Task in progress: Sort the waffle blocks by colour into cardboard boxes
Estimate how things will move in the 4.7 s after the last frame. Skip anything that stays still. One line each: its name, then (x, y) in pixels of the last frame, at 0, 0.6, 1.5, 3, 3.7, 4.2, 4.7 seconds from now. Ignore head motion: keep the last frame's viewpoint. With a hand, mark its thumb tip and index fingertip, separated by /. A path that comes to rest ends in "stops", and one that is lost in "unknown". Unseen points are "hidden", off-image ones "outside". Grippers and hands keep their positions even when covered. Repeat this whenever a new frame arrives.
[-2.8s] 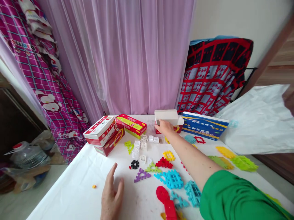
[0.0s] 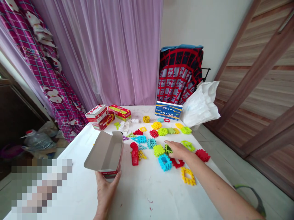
green hollow waffle block: (169, 149) (169, 148) (167, 140) (109, 167) (110, 165) (107, 168) (105, 164)
left hand: (116, 169)/(103, 165) (104, 171)/(98, 160) (103, 171)/(101, 157) (105, 176)/(104, 158) (105, 176)/(105, 161) stops
right hand: (171, 155)/(164, 142) (171, 155)/(166, 141) (168, 147)/(164, 135) (113, 174)/(107, 165) (116, 164)/(117, 159) (111, 167)/(115, 164) (131, 142)/(132, 146)

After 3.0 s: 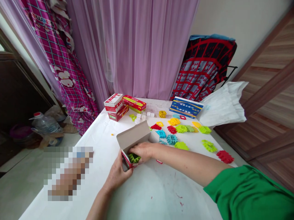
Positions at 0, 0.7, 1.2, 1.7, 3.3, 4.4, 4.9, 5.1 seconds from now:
green solid-faced waffle block: (181, 146) (181, 146) (181, 146) (181, 146) (185, 141) (139, 145) (139, 147) (139, 148)
right hand: (139, 165)/(130, 156) (142, 156)/(141, 151) (136, 158)/(138, 156) (159, 136)/(159, 140) (183, 144)/(187, 135) (141, 154)/(143, 144) unknown

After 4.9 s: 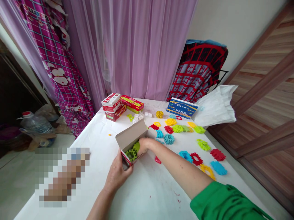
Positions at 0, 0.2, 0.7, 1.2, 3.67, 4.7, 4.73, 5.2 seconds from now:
green waffle block: (178, 128) (178, 128) hidden hidden hidden (141, 141) stops
left hand: (131, 164)/(124, 148) (130, 163)/(124, 147) (128, 163)/(122, 149) (128, 163)/(123, 155) (131, 163)/(122, 147) (132, 163)/(125, 148) stops

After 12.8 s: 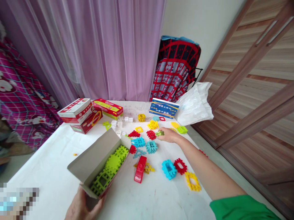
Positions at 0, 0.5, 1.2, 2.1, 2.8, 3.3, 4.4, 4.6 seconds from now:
green waffle block: (121, 152) (121, 152) (121, 152) (115, 162) (115, 163) (112, 165) (121, 150) (121, 150)
green waffle block: (160, 133) (102, 174) (101, 178) (102, 182) stops
left hand: (102, 190)/(93, 185) (102, 195)/(93, 176) (102, 195)/(92, 175) (102, 196)/(92, 175) (102, 196)/(92, 176) (102, 195)/(93, 177) unknown
right hand: (159, 138)/(159, 133) (102, 185)/(104, 165) (98, 191)/(101, 171) (118, 159)/(118, 157) (122, 161)/(120, 162) (118, 163)/(112, 165) (186, 146)/(189, 142) (185, 149)/(187, 144)

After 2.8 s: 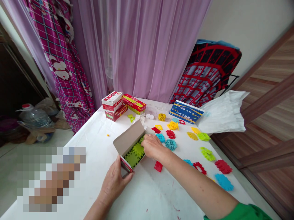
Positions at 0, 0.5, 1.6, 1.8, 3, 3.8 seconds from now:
green waffle block: (139, 149) (137, 149) (145, 139) stops
green hollow waffle block: (208, 154) (208, 154) (209, 153) (208, 151) (139, 145) (132, 154)
right hand: (147, 147)/(144, 148) (145, 148)/(139, 149) (207, 151)/(210, 148) (205, 154)/(207, 150) (139, 150)/(140, 141) (129, 155)/(133, 148)

